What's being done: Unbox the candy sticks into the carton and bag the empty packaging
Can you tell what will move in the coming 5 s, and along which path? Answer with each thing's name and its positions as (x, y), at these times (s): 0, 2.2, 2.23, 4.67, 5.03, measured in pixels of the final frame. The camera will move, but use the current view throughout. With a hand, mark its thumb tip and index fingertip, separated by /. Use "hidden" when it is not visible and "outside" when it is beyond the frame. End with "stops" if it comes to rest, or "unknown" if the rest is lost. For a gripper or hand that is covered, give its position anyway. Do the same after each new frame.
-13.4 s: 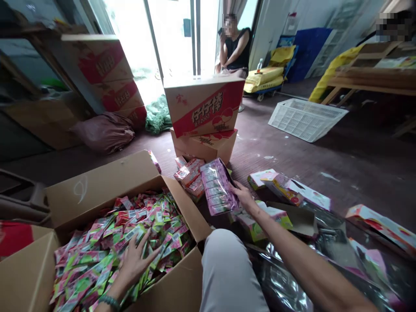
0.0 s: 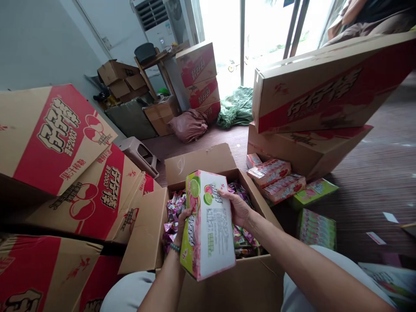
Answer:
green and pink guava candy box: (208, 224) (206, 201) (205, 198) (304, 176) outside
left hand: (196, 209)/(208, 203) (176, 199)/(183, 200) (174, 199)/(184, 199) (227, 234)/(216, 214) (221, 237)/(216, 216)
right hand: (218, 194)/(211, 192) (228, 173)/(230, 180) (230, 171)/(229, 178) (332, 171)/(355, 161) outside

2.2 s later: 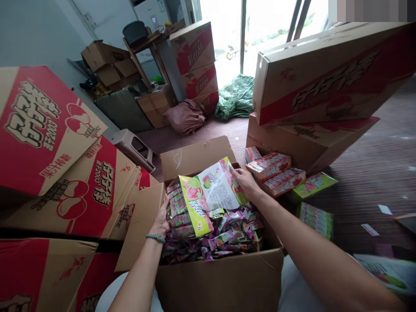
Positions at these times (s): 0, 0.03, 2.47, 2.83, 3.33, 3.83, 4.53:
green and pink guava candy box: (205, 198) (204, 195) (311, 172) outside outside outside hidden
green and pink guava candy box: (316, 221) (316, 221) (316, 221) (316, 221) (316, 221) (348, 224) (208, 227)
left hand: (172, 196)/(181, 196) (171, 196)/(181, 196) (226, 231)/(215, 210) (220, 233)/(214, 212) unknown
right hand: (228, 169)/(230, 176) (230, 167)/(229, 174) (343, 166)/(369, 156) outside (292, 230)/(320, 231) (352, 223)/(339, 221) (216, 194)/(212, 191)

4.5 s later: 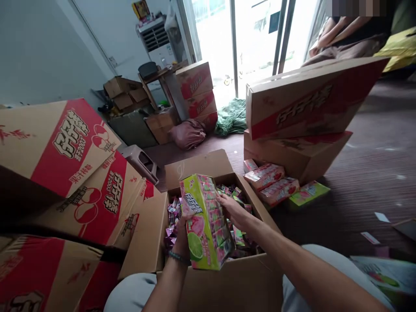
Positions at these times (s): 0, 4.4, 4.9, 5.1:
green and pink guava candy box: (206, 221) (162, 219) (145, 217) (140, 217)
left hand: (192, 211)/(201, 204) (142, 209)/(154, 211) unknown
right hand: (213, 194)/(210, 194) (153, 244)/(153, 225) (187, 218)/(187, 207) (188, 248)/(188, 228)

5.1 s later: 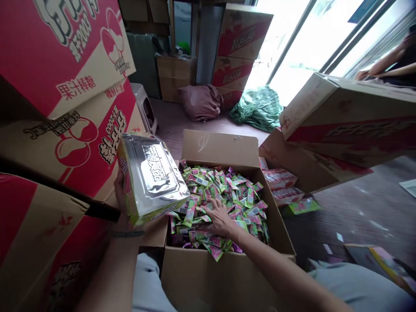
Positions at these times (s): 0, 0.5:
green and pink guava candy box: (163, 185) (141, 176)

